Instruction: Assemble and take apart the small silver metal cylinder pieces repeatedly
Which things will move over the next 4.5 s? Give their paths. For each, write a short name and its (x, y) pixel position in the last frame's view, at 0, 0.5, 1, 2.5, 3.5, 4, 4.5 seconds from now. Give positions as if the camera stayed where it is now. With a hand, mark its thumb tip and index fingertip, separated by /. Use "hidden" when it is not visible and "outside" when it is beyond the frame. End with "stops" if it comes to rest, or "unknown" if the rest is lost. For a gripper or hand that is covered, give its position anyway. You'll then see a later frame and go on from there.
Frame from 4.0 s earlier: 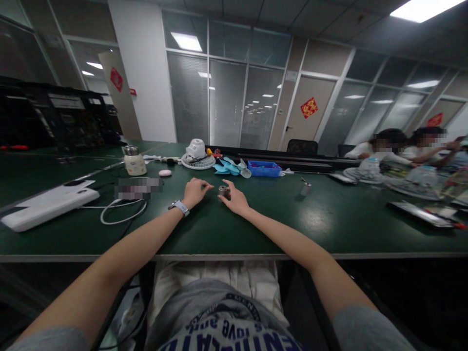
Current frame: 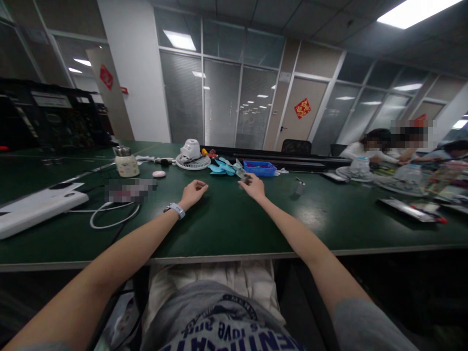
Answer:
small clear cylindrical jar: (246, 180) (223, 192) (220, 190) (286, 187) hidden hidden (286, 186)
tiny silver metal cylinder piece: hidden hidden (209, 189) (209, 199) hidden hidden hidden
left hand: (208, 187)/(205, 186) (221, 187)/(219, 178) (210, 189)/(206, 183) (200, 183)/(200, 184) stops
right hand: (240, 183)/(244, 175) (216, 196)/(220, 179) (216, 195)/(221, 178) (210, 200)/(205, 197) (289, 181)/(288, 178) (288, 181)/(288, 179) (281, 186)/(292, 182)

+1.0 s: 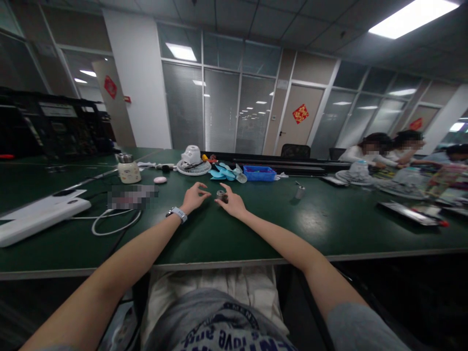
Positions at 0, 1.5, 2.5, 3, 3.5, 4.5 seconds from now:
small clear cylindrical jar: (222, 195) (287, 192) hidden hidden (287, 190) (221, 198)
tiny silver metal cylinder piece: (211, 194) (210, 204) hidden hidden hidden hidden
left hand: (211, 194)/(207, 188) (202, 188)/(201, 189) (202, 189)/(202, 191) (202, 189)/(203, 191) (203, 189)/(203, 192) (221, 191)/(218, 183)
right hand: (217, 200)/(222, 183) (212, 205)/(206, 202) (289, 185)/(289, 182) (288, 186)/(289, 183) (282, 191)/(293, 186) (214, 203)/(219, 186)

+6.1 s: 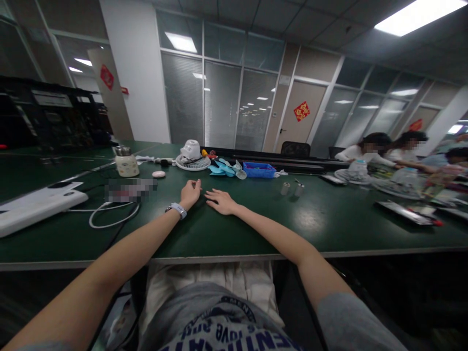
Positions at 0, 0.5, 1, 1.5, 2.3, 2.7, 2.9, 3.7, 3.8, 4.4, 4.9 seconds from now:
small clear cylindrical jar: (285, 189) (285, 189) (285, 189) (285, 189) (286, 187) (232, 185) (222, 195) (236, 184) (253, 180) (271, 185) (285, 189)
tiny silver metal cylinder piece: hidden (246, 177) (287, 176) (285, 178) hidden hidden hidden (212, 195) stops
left hand: (199, 180)/(198, 184) (200, 181)/(199, 185) (201, 182)/(200, 186) (201, 183)/(200, 186) (202, 183)/(200, 186) (214, 186)/(211, 182) (220, 188)/(218, 182) (211, 195)/(207, 188) (212, 195)/(207, 188) (213, 195)/(208, 189) (206, 183)/(203, 186)
right hand: (206, 203)/(202, 197) (250, 181)/(243, 178) (289, 181)/(286, 175) (287, 182)/(284, 177) (280, 189)/(288, 183) (227, 189)/(231, 175) (217, 198)/(219, 180) (232, 189)/(238, 173) (250, 184)/(256, 171) (278, 186)/(287, 175) (213, 200)/(208, 191)

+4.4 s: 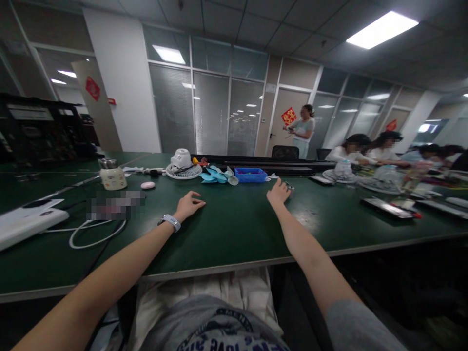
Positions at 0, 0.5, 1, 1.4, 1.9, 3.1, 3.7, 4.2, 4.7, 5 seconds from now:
small clear cylindrical jar: (262, 190) (276, 193) (276, 193) (276, 193) (276, 193) (223, 194) (211, 202) (245, 186) (273, 191) (273, 192)
tiny silver metal cylinder piece: (205, 204) (207, 203) (210, 201) (212, 200) (277, 182) hidden hidden (206, 203) stops
left hand: (205, 203)/(200, 197) (197, 191)/(195, 195) (193, 190)/(193, 194) (195, 191)/(193, 194) (196, 192)/(194, 194) (203, 195)/(201, 195) (208, 189)/(206, 184) (207, 203)/(202, 196) (201, 195)/(199, 193) (188, 197)/(194, 199)
right hand: (270, 190)/(278, 179) (205, 208)/(200, 199) (203, 208)/(196, 201) (218, 201)/(213, 199) (279, 184)/(277, 183) (217, 199)/(221, 189) (204, 208)/(207, 197) (240, 191)/(244, 183) (269, 191)/(279, 183) (222, 196)/(221, 185)

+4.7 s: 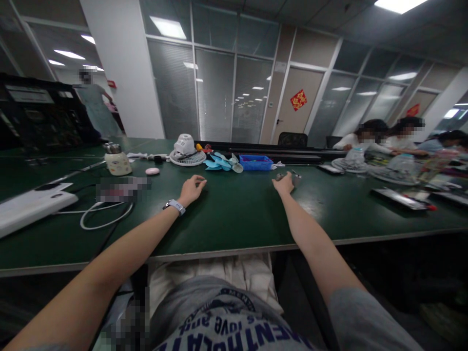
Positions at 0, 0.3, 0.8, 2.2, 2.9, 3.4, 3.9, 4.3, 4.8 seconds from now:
small clear cylindrical jar: (279, 179) (279, 180) (279, 180) (279, 180) (279, 179) (252, 178) (221, 188) (219, 187) (254, 173)
tiny silver metal cylinder piece: (208, 190) (207, 190) (207, 195) (279, 169) hidden hidden hidden (212, 177) (210, 185)
left hand: (205, 182)/(204, 180) (192, 184)/(199, 185) (195, 186)/(200, 189) (197, 187)/(202, 191) (198, 189)/(204, 192) (201, 185)/(206, 187) (220, 183)/(214, 171) (212, 178)/(205, 170) (211, 185)/(206, 182)
right hand: (274, 179)/(286, 172) (227, 183)/(226, 172) (211, 196)/(205, 195) (279, 175)/(280, 169) (275, 182)/(279, 178) (247, 179)/(251, 175) (213, 193)/(215, 185) (211, 194)/(216, 185) (249, 176)/(256, 172)

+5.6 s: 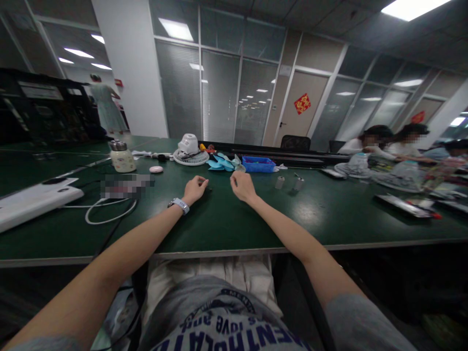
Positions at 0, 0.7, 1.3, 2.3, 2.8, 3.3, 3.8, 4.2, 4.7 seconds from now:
small clear cylindrical jar: (279, 182) (279, 182) (279, 182) (279, 182) (279, 182) (281, 180) (242, 176) (221, 187) (219, 187)
tiny silver metal cylinder piece: (211, 189) (210, 193) (282, 170) (281, 171) (282, 174) hidden hidden hidden (214, 174)
left hand: (208, 181)/(206, 182) (207, 183)/(206, 182) (206, 184)/(206, 182) (202, 183)/(206, 182) (201, 185)/(209, 187) (203, 187)/(210, 189) (203, 186)/(210, 188) (220, 182)/(217, 173) (213, 175)/(207, 169)
right hand: (232, 178)/(231, 180) (213, 196)/(208, 195) (284, 174)/(282, 169) (283, 176)/(280, 173) (283, 176)/(282, 175) (276, 182)/(284, 177) (236, 179)/(241, 170) (215, 191)/(219, 176) (213, 191)/(218, 175)

